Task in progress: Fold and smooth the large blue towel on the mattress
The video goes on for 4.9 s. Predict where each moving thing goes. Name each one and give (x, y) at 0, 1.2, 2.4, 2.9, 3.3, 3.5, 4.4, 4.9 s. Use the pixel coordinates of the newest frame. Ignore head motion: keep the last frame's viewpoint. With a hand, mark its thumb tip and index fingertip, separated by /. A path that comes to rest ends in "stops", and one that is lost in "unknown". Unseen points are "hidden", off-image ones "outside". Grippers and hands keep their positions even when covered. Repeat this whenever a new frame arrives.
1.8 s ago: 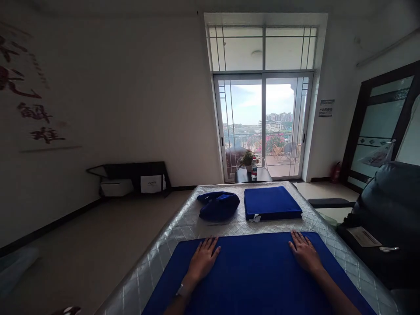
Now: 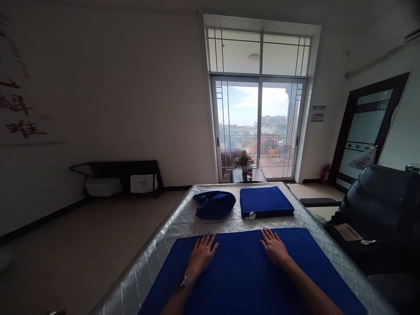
left hand: (216, 246)/(216, 234) (236, 243)/(235, 232) (232, 242)/(230, 233) (223, 246)/(222, 235) (211, 245)/(211, 235) (247, 245)/(247, 234) (187, 244)/(182, 238) (251, 261)/(249, 246)
right hand: (262, 241)/(262, 231) (254, 239)/(253, 229) (263, 239)/(262, 229) (271, 240)/(270, 231) unknown

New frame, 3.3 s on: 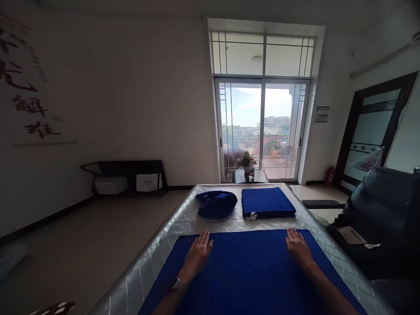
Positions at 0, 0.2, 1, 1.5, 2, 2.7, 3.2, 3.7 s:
left hand: (212, 242)/(212, 233) (248, 244)/(248, 234) (189, 241)/(184, 235) (251, 260)/(249, 245) (176, 282)/(181, 264) (219, 300)/(221, 274) unknown

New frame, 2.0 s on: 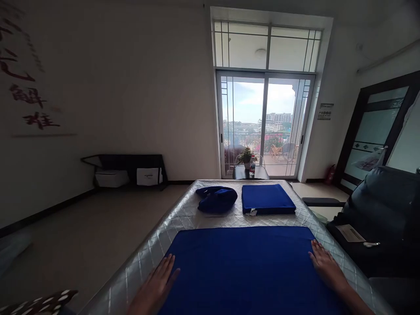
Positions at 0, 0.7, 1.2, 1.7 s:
left hand: (175, 275)/(180, 259) (217, 295)/(220, 269) unknown
right hand: (301, 258)/(301, 248) (276, 282)/(277, 263) (329, 286)/(328, 268) (326, 282)/(325, 265)

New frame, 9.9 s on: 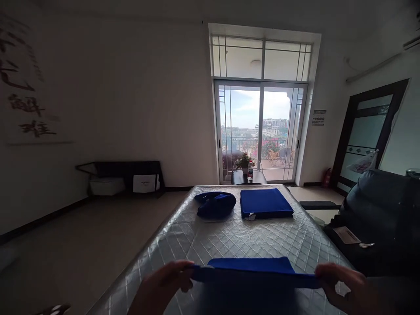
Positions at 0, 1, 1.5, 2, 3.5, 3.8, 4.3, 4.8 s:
large blue towel: (252, 278) (244, 252) (243, 262) stops
left hand: (189, 264)/(192, 266) (203, 267)/(200, 281) (202, 292)/(200, 299) unknown
right hand: (322, 282)/(313, 270) (289, 275)/(285, 275) (299, 302)/(291, 303) (281, 271)/(275, 273) (266, 238)/(267, 228) (265, 237)/(267, 228) unknown

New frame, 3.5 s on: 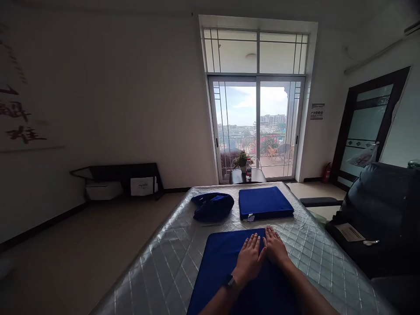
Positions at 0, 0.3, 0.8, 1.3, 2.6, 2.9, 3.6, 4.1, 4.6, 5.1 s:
left hand: (263, 251)/(259, 238) (249, 244)/(244, 233) (218, 243)/(211, 235) (215, 244)/(210, 235) (217, 243)/(212, 234) (216, 244)/(211, 234) (215, 241)/(210, 234) (268, 242)/(266, 233) (228, 240)/(223, 231) (231, 236)/(224, 229)

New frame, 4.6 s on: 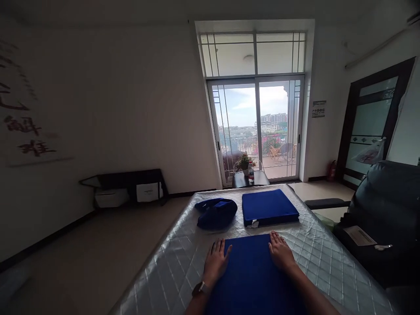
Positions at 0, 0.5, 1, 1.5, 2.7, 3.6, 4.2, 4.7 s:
left hand: (232, 248)/(227, 239) (235, 244)/(228, 237) (254, 250)/(247, 239) (227, 254)/(219, 244) unknown
right hand: (270, 244)/(270, 233) (270, 246)/(271, 235) (271, 247)/(272, 235) (273, 254)/(273, 241) (274, 264)/(275, 249) (279, 284)/(277, 264) (282, 306)/(280, 284) (283, 308)/(281, 284)

